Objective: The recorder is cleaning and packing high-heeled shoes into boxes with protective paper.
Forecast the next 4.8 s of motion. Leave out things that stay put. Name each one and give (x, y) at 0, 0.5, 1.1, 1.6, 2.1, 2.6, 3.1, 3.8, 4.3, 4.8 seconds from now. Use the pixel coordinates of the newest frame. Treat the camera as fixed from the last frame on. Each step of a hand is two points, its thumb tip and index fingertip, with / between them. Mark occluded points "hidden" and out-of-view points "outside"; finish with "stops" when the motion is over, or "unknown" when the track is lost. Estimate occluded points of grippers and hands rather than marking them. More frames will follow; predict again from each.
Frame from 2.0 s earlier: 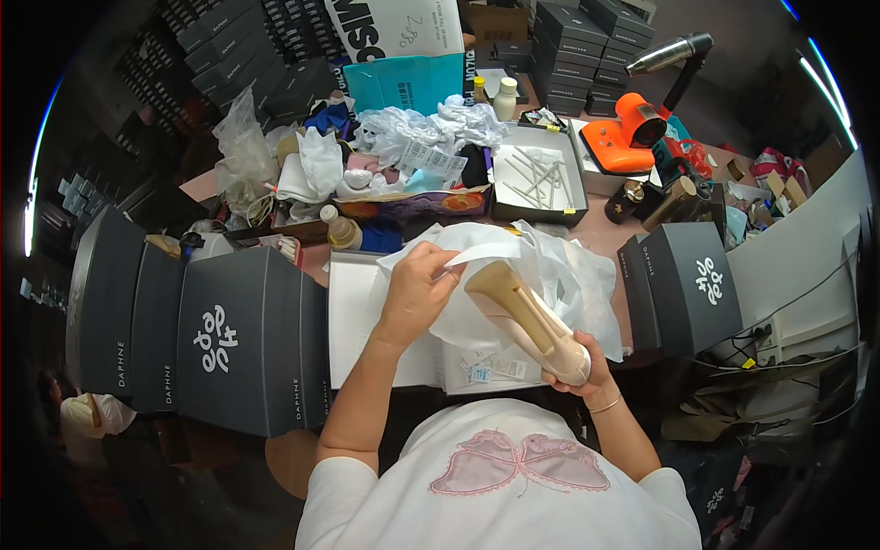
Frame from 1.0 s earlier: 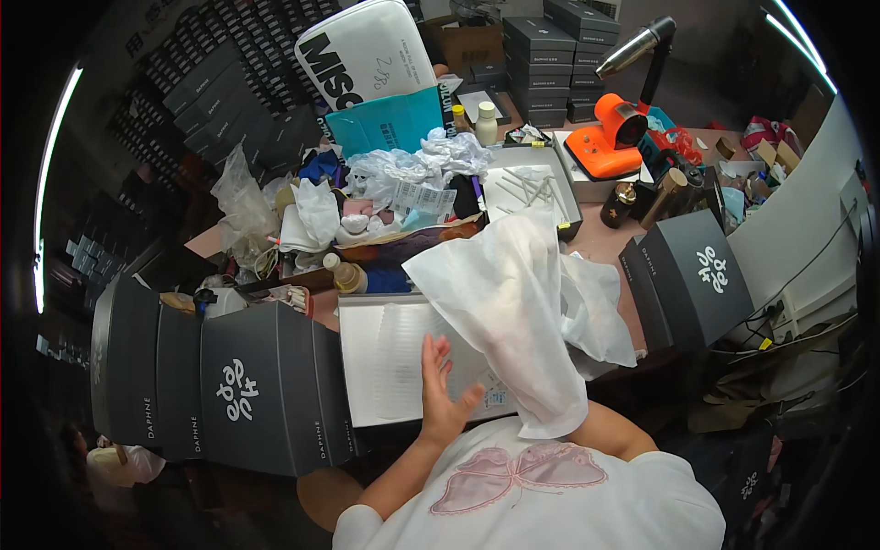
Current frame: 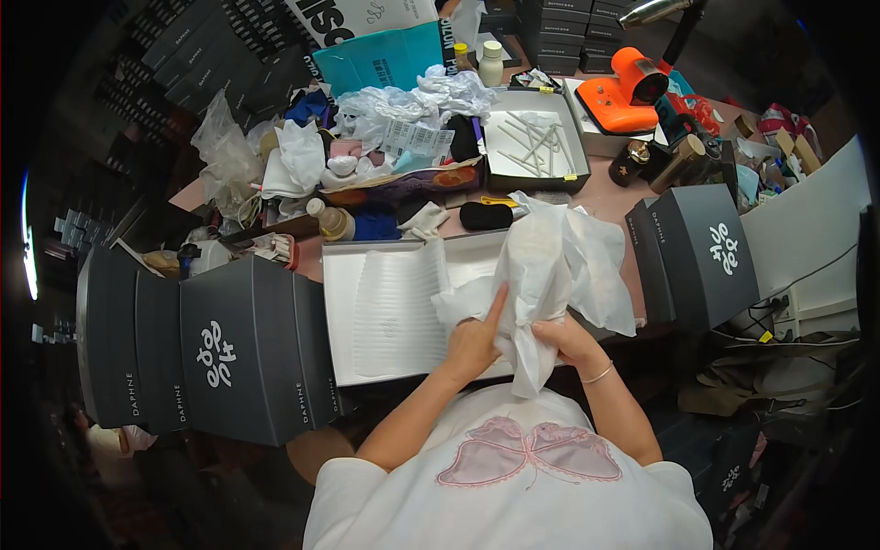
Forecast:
champagne high-heeled shoe: (533, 275) (473, 307) hidden hidden hidden hidden hidden hidden hidden hidden
white fabric shoe bag: (527, 286) (473, 311) hidden hidden hidden hidden hidden hidden hidden hidden
champagne high-heeled shoe: hidden hidden hidden (585, 257) (590, 264) (636, 239) (639, 277) (643, 289) hidden hidden
white fabric shoe bag: (597, 264) (597, 264) (597, 264) (600, 245) (599, 257) (667, 252) (675, 282) (665, 283) (684, 278) (713, 323)
white ribbed foam sheet: (406, 309) (411, 307) (498, 301) (512, 299) (571, 299) stops
left hand: (500, 333)/(498, 286) (432, 367)/(434, 362) (502, 332)/(502, 316) (511, 318)/(501, 294) (563, 260)/(543, 231) (624, 247)/(630, 244) (627, 265)/(635, 261) (627, 296)/(638, 287) (655, 280)/(660, 238) (711, 336)/(719, 321)
right hand: (535, 326)/(520, 306) (496, 348)/(492, 311) (523, 316)/(534, 287) (601, 250)/(601, 248) (607, 304)/(624, 265) (641, 308)/(645, 271) (654, 307)/(663, 259) (668, 277)/(667, 274) (677, 274)/(680, 268) (701, 297)/(689, 277)

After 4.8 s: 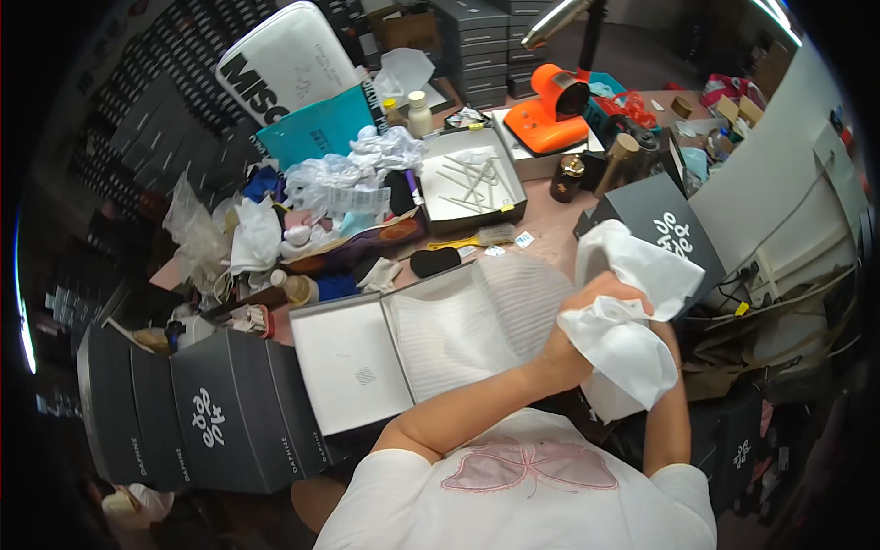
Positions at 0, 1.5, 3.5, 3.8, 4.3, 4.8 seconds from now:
white fabric shoe bag: (628, 319) (457, 329) hidden hidden hidden hidden
gray shoebox base: (451, 337) (451, 337) (449, 350) (453, 353) (447, 353) (658, 246)
gray shoebox lid with white logo: (349, 364) (349, 364) (440, 327) (446, 337) (444, 343) (691, 226)
left hand: (633, 331)/(640, 313) (467, 321)/(451, 322) (412, 423)/(408, 410) (417, 369)/(404, 354) (419, 386)/(426, 377) (664, 402)/(678, 352)
right hand: (644, 287)/(629, 272) (541, 366)/(538, 370) (496, 323)/(499, 311) (512, 345)/(516, 347) (509, 373)/(513, 349) (729, 222)/(729, 211)

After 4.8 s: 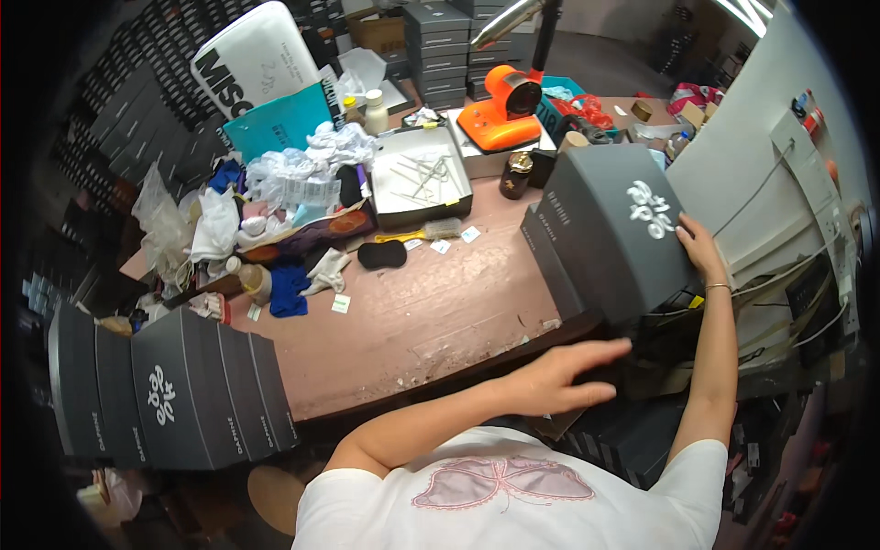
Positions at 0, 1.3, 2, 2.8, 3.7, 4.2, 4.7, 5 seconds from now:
gray shoebox base: (605, 241) (585, 236) stops
gray shoebox base: (197, 389) (374, 367) (381, 344) stops
gray shoebox lid with white logo: (164, 396) (369, 357) (271, 305) (197, 386) stops
white ribbed foam sheet: hidden hidden (397, 332) (307, 354) (313, 338) stops
champagne high-heeled shoe: hidden hidden hidden (368, 342) (350, 312) (366, 293) (397, 296) (419, 298)
white fabric shoe bag: hidden hidden hidden (372, 336) (370, 310) (351, 293) (352, 338) (255, 324)
left hand: (600, 389)/(616, 339) (332, 381)/(330, 379) (222, 380)/(235, 351) (327, 340)/(321, 330) (331, 319)/(333, 307) (291, 338)/(314, 317) (253, 329)/(274, 322) (198, 364)/(196, 348)
right hand: (682, 218)/(684, 208) (414, 354)/(422, 351) (420, 340)/(418, 324) (393, 377)/(394, 360) (387, 340)/(389, 335) (328, 393)/(312, 380) (385, 357)/(383, 322) (456, 340)/(472, 299)

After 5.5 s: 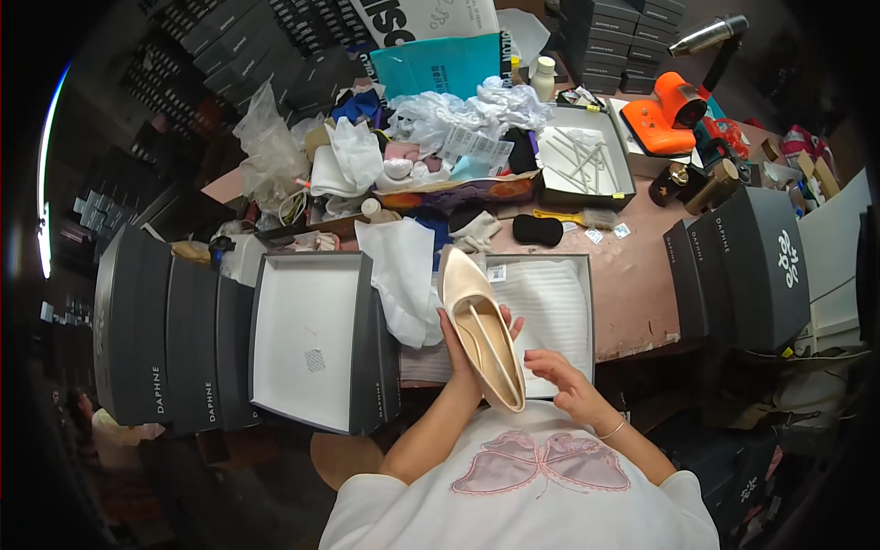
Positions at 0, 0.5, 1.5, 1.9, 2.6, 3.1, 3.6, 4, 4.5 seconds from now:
gray shoebox base: (539, 326) (539, 326) (539, 326) (539, 326) (526, 336) (510, 331) stops
white ribbed foam sheet: (529, 319) (529, 319) (529, 319) (529, 319) (523, 322) (508, 324) stops
champagne high-heeled shoe: (480, 327) (474, 328) (447, 322) (457, 322) (461, 334) (467, 342) (466, 362) (461, 362) (459, 360)
white shoe support stick: (491, 349) (523, 317) hidden hidden hidden hidden hidden hidden hidden
blue cloth: (432, 223) (432, 223) (432, 223) (432, 223) (432, 223) (432, 223) (432, 223) (420, 222) (439, 273)
left hand: (437, 310)/(491, 298) (448, 311)/(460, 304) (408, 329)/(449, 303) (426, 322)/(451, 308) (419, 328)/(458, 308) (427, 332)/(465, 319) (434, 361)/(470, 350) (429, 363)/(472, 352) (427, 361)/(469, 350)
right hand: (540, 390)/(534, 353) (547, 329)/(558, 328) (502, 389)/(509, 382) (513, 383)/(521, 379) (562, 305)/(582, 280) (554, 305)/(553, 295) (410, 272)/(407, 255) (431, 253)/(428, 251) (429, 297)/(425, 288)

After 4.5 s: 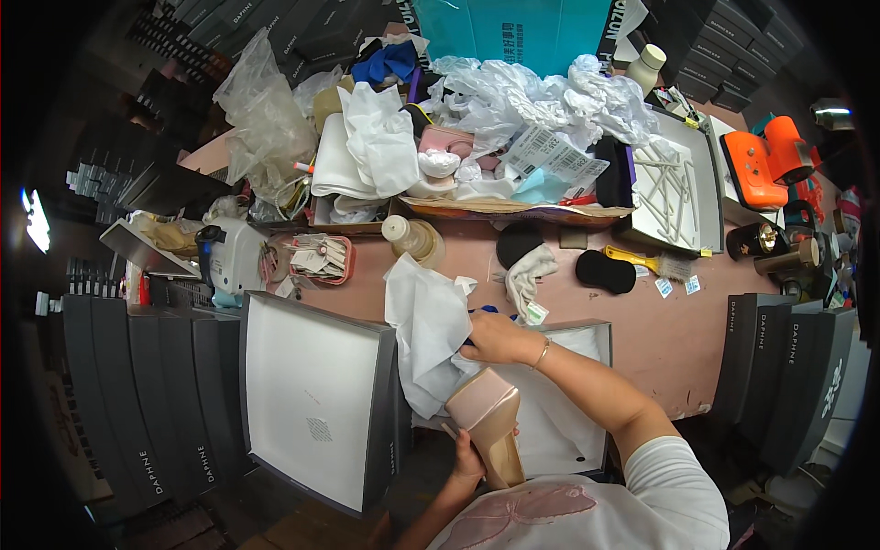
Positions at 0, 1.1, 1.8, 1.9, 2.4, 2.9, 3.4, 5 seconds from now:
champagne high-heeled shoe: (490, 425) (490, 420) (510, 451) (508, 455) (503, 466) (497, 461) (495, 463) (499, 471)
white fabric shoe bag: (428, 330) (419, 353) stops
small thread snips: hidden (566, 284) (597, 488) (576, 504) (555, 524) (552, 524) (556, 525) (547, 523)
blue cloth: (481, 319) (473, 266) stops
left hand: (453, 429)/(501, 408) (451, 414)/(502, 397) (464, 439)/(518, 422) (461, 445)/(517, 427) (454, 464)/(514, 441) (446, 461)/(509, 434) (444, 461)/(508, 433) (452, 471)/(516, 444)
right hand: (464, 343)/(460, 329) (577, 286)/(569, 267) (596, 495)/(589, 485) (581, 518)/(578, 496) (556, 535)/(560, 515) (556, 533)/(560, 518) (555, 539)/(561, 515) (549, 536)/(558, 519)

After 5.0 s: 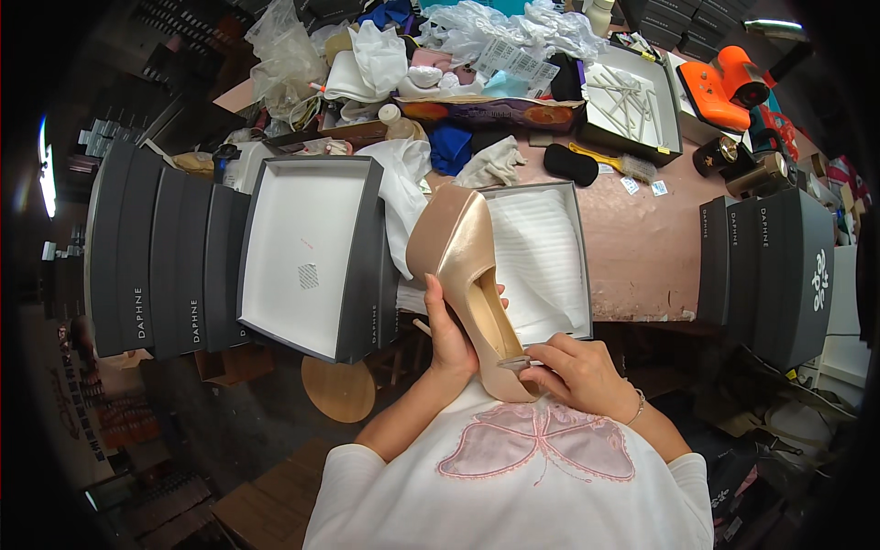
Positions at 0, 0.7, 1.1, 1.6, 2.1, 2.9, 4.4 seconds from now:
champagne high-heeled shoe: (467, 290) (457, 242) (437, 233) (438, 229) (435, 236) (435, 236) (468, 262)
small thread snips: (521, 362) (521, 375) (544, 357) (528, 337) (522, 323) (523, 322) (621, 251)
left hand: (421, 275)/(484, 270) (410, 241)/(471, 223) (378, 227)/(442, 190) (378, 233)/(442, 199) (375, 242)/(434, 210) (377, 245)/(435, 211) (416, 225)/(495, 215)
right hand: (525, 379)/(533, 358) (524, 382)/(510, 361) (531, 347)/(529, 330) (520, 344)/(531, 311) (523, 332)/(531, 313) (522, 333)/(529, 313) (614, 256)/(626, 245)

